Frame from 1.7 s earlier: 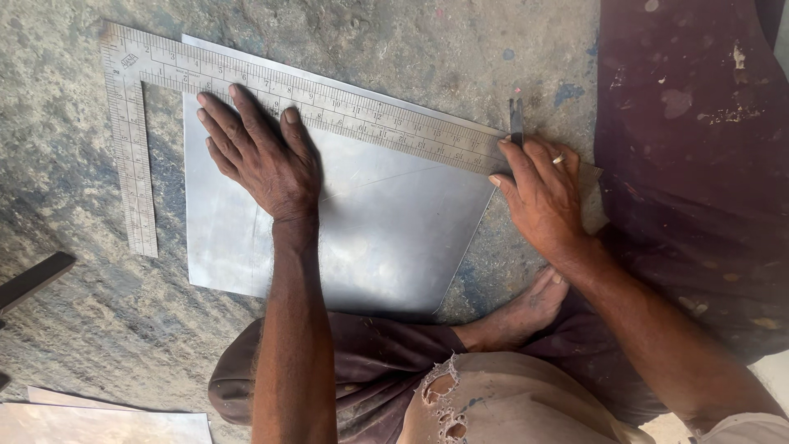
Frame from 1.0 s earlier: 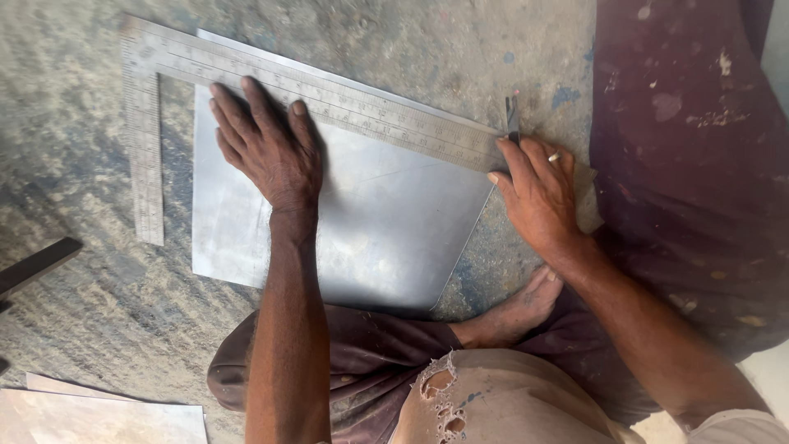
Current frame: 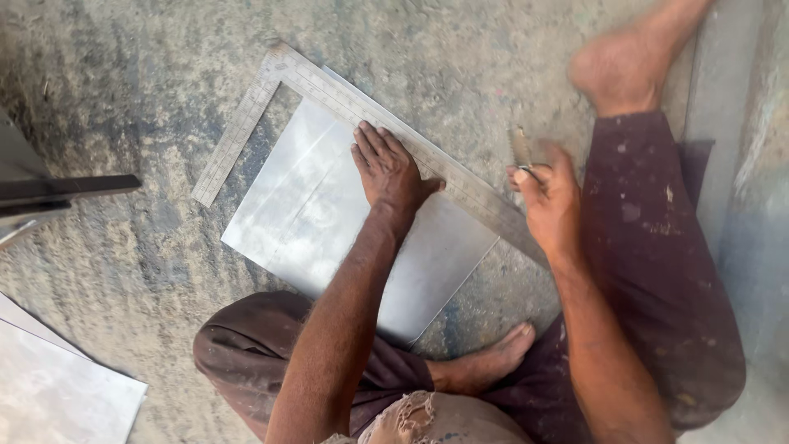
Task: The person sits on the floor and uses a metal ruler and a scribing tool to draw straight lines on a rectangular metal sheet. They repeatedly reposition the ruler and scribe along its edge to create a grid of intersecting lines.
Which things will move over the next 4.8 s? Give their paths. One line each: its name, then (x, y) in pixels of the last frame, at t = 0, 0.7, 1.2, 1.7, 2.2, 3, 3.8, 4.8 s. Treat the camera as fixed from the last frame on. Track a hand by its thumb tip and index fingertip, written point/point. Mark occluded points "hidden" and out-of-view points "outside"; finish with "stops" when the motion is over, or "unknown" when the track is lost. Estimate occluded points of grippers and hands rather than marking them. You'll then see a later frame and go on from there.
L-shaped steel ruler: (409, 146) (348, 102) (343, 102) (401, 136) (407, 155) (393, 157) stops
dark forked metal scribing tool: (523, 154) (335, 68) (329, 68) (460, 167) (533, 217) (507, 217) stops
left hand: (444, 189)/(379, 129) (443, 179)/(382, 119) (440, 178)/(382, 119) (442, 182)/(379, 127) (432, 184)/(373, 131) (356, 145)/(333, 120) stops
right hand: (518, 175)/(527, 153) (355, 88)/(338, 51) (342, 80)/(322, 50) (499, 189)/(463, 159) (545, 232)/(549, 217) (482, 251)/(498, 220) stops

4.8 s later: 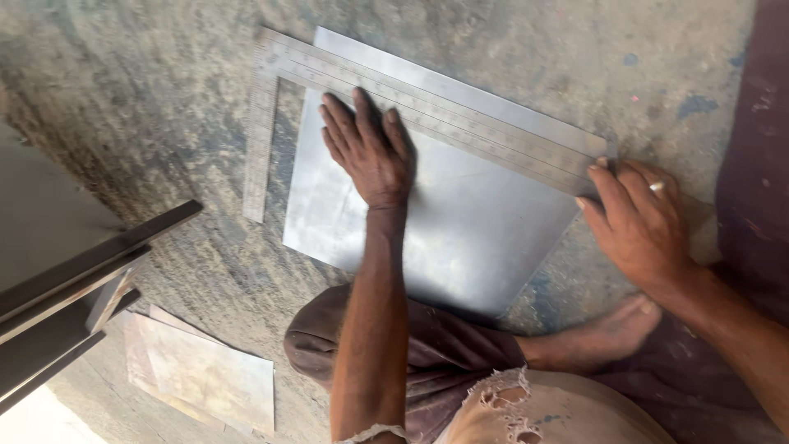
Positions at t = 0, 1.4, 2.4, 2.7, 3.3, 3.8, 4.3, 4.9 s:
L-shaped steel ruler: (446, 120) (437, 116) (431, 109) (438, 107) (422, 117) stops
dark forked metal scribing tool: (613, 158) (628, 149) (634, 148) (627, 148) (611, 159) (613, 151) (613, 150) (594, 163)
right hand: (583, 205)/(595, 169) (583, 200)/(601, 173) (589, 201)/(611, 176) (583, 201)/(600, 171) (576, 206)/(588, 172) (577, 205)/(592, 170) (578, 204)/(594, 168) (577, 205)/(584, 180)

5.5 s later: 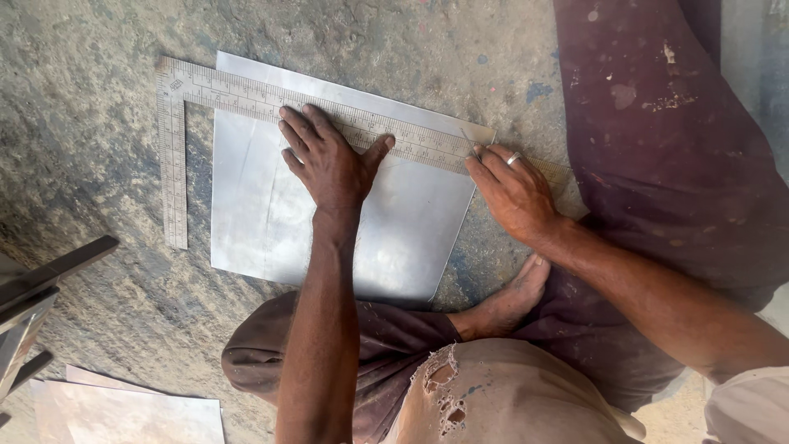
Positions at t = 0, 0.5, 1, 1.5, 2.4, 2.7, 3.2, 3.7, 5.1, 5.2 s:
L-shaped steel ruler: (351, 125) (364, 128) (361, 125) (357, 124) (352, 119) (354, 119) (348, 118) (339, 122) (258, 91) (260, 93)
dark forked metal scribing tool: (471, 143) (482, 138) (480, 137) (478, 136) (479, 136) (480, 136) (479, 133) (478, 138) (224, 54) (224, 56)
left hand: (391, 142)/(304, 111) (392, 145)/(302, 111) (391, 145)/(301, 110) (392, 142)/(302, 109) (393, 139)/(306, 109) (392, 139)/(305, 108) (392, 138)/(304, 107) (392, 140)/(303, 108) (389, 130)/(312, 93) (389, 130)/(313, 93)
right hand: (483, 176)/(471, 157) (473, 183)/(477, 148) (474, 180)/(475, 147) (473, 178)/(476, 147) (470, 179)/(471, 146) (469, 178)/(469, 145) (470, 180)/(471, 146) (469, 177)/(471, 147) (252, 82)/(206, 48) (249, 82)/(204, 49)

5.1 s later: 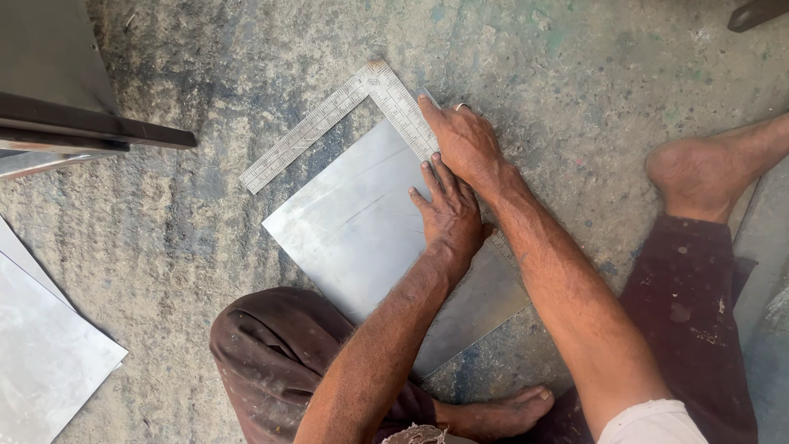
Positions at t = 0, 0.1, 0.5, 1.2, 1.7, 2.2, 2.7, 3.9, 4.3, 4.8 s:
L-shaped steel ruler: (419, 136) (420, 138) (468, 182) (463, 228) (450, 215) (446, 215) (444, 212) (441, 199) (445, 196) (450, 190)
dark forked metal scribing tool: (432, 101) (431, 102) (511, 223) (575, 302) (534, 287) (534, 289) (533, 288) (550, 291) (554, 289) (555, 287)
left hand: (494, 231)/(457, 166) (494, 231)/(457, 166) (492, 236)/(450, 171) (471, 248)/(430, 186) (418, 185)/(400, 155) (410, 180)/(391, 151) (411, 181)/(390, 150) (416, 179)/(399, 150) (418, 178)/(401, 149) unknown
right hand: (432, 131)/(423, 89) (431, 129)/(422, 88) (542, 257)/(517, 220) (578, 316)/(582, 307) (508, 320)/(528, 295) (506, 319)/(525, 295) (507, 318)/(525, 295) (511, 315)/(530, 301) (512, 314)/(531, 296) (513, 312)/(531, 291)

